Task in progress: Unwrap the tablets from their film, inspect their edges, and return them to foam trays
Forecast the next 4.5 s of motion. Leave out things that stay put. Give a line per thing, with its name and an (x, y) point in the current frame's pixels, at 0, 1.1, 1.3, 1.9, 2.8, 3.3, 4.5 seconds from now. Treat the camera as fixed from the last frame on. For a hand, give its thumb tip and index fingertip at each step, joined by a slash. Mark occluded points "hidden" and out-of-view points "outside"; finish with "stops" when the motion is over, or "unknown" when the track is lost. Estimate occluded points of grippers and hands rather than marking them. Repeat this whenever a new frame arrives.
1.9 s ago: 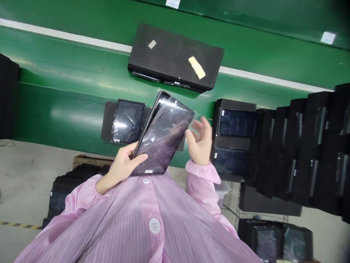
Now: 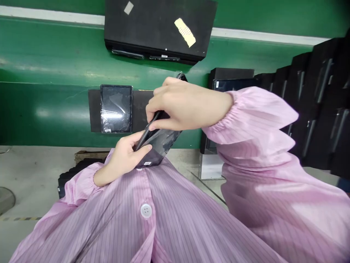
gray tablet with black screen: (161, 131) (168, 134) (170, 133) (168, 145) (173, 132) (171, 134) (169, 131)
clear screen film with white label: (161, 143) (166, 143) (171, 138) (165, 148) (173, 137) (170, 141) (168, 140)
left hand: (151, 145)/(155, 138) (157, 145)/(157, 143) (159, 145)/(160, 143) (156, 145)/(154, 146) (158, 145)/(161, 139) (159, 143)/(155, 146) (160, 141)/(161, 137)
right hand: (145, 129)/(155, 125) (144, 131)/(157, 124) (156, 124)/(155, 125) (152, 135)/(162, 130) (163, 127)/(161, 130) (147, 131)/(160, 125) (155, 127)/(160, 124)

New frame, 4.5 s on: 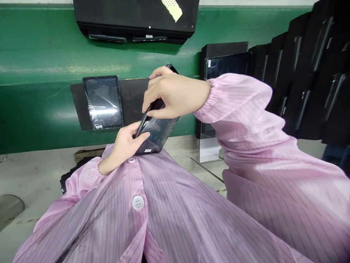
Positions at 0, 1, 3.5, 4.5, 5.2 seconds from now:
gray tablet with black screen: (157, 121) (157, 121) (116, 98) (106, 95) (117, 89)
gray tablet with black screen: (103, 102) (103, 102) (113, 91) (105, 90) (118, 85)
right hand: (141, 118)/(147, 115) (138, 109)/(146, 111) (117, 106)/(122, 100) (121, 116)/(116, 103) (124, 118)/(125, 99)

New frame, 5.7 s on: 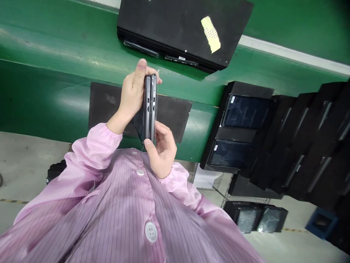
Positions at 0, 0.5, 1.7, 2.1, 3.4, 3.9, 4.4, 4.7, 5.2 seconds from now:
gray tablet with black screen: (147, 111) (147, 122) (164, 118) (144, 108) (153, 108) (155, 101) (152, 127) (150, 128) (149, 139)
gray tablet with black screen: (153, 111) (154, 122) (182, 122) (150, 106) (157, 108) (164, 101) (158, 126) (155, 128) (154, 138)
left hand: (140, 56)/(157, 84) (143, 77)/(163, 99) (147, 82)/(153, 88) (123, 61)/(136, 73) (152, 70)/(161, 78) (171, 131)/(177, 118) (156, 90)/(160, 84) (155, 92)/(159, 93) (139, 102)/(153, 107)
right hand: (145, 139)/(152, 125) (149, 135)/(156, 123) (161, 138)/(163, 131) (148, 142)/(150, 131) (146, 135)/(152, 120) (145, 132)/(149, 117) (140, 145)/(151, 120) (154, 145)/(152, 123) (159, 146)/(149, 133)

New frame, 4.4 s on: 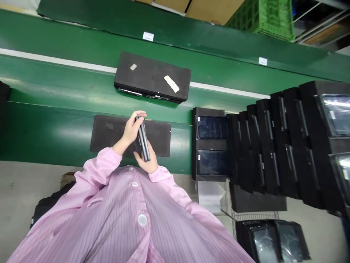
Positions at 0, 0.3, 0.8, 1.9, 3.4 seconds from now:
gray tablet with black screen: (142, 140) (140, 140) (140, 148) (143, 139) (153, 142)
gray tablet with black screen: (145, 140) (143, 140) (144, 147) (147, 135) (156, 141)
left hand: (141, 116)/(143, 113) (140, 118)/(143, 119) (131, 124)/(141, 127) (126, 118)/(126, 114) (150, 111)/(155, 116)
right hand: (134, 156)/(141, 137) (144, 151)/(141, 137) (148, 153)/(140, 145) (151, 157)/(152, 149) (159, 159)/(154, 145)

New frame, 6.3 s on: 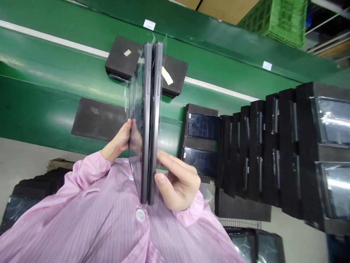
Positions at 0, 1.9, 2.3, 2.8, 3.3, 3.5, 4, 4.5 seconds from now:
gray tablet with black screen: (141, 123) (141, 125) (134, 126) (138, 125) (140, 126) (140, 127) (124, 124) hidden
gray tablet with black screen: (156, 123) (147, 125) (137, 127) (141, 128) (143, 128) (143, 129) (131, 127) (125, 124)
clear plastic back film: (162, 117) hidden hidden hidden hidden hidden (133, 127) (125, 124)
left hand: (139, 117)/(138, 125) (138, 121)/(138, 120) (136, 105)/(140, 98) (142, 112)/(144, 99) (144, 111)/(146, 101) (144, 108)/(146, 101) (132, 129)/(132, 123) (118, 139)/(118, 134)
right hand: (153, 171)/(149, 150) (141, 123)/(146, 116) (134, 119)/(141, 111) (143, 114)/(146, 103) (146, 110)/(147, 102) (146, 105)/(147, 102) (138, 127)/(141, 123) (138, 127)/(137, 128)

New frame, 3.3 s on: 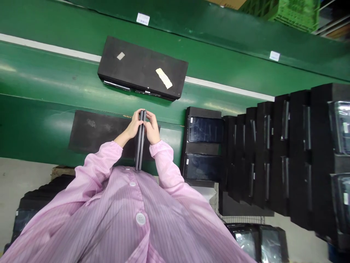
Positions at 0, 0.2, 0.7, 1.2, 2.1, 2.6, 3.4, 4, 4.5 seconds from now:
gray tablet with black screen: (138, 140) (138, 141) (122, 138) hidden hidden (134, 142) (124, 137) stops
gray tablet with black screen: (142, 140) (142, 141) (130, 139) (123, 137) (108, 138) (95, 132) (96, 128) (96, 124) (101, 126)
clear screen film with white label: hidden hidden hidden hidden hidden (134, 142) (124, 137) stops
clear plastic back film: hidden hidden (132, 139) (123, 137) (108, 138) (95, 132) (97, 130) (40, 134) (66, 137)
left hand: (142, 122)/(144, 111) (141, 119)/(143, 111) (131, 144)/(131, 135) (117, 153)/(117, 146) (95, 152)/(99, 146) (89, 141)/(92, 139) unknown
right hand: (144, 122)/(144, 112) (143, 117)/(144, 112) (137, 137)/(140, 132) (137, 138)/(136, 139) (118, 148)/(123, 146) (144, 151)/(146, 150) (113, 134)/(113, 135) (49, 165)/(47, 170) (78, 148)/(78, 151)

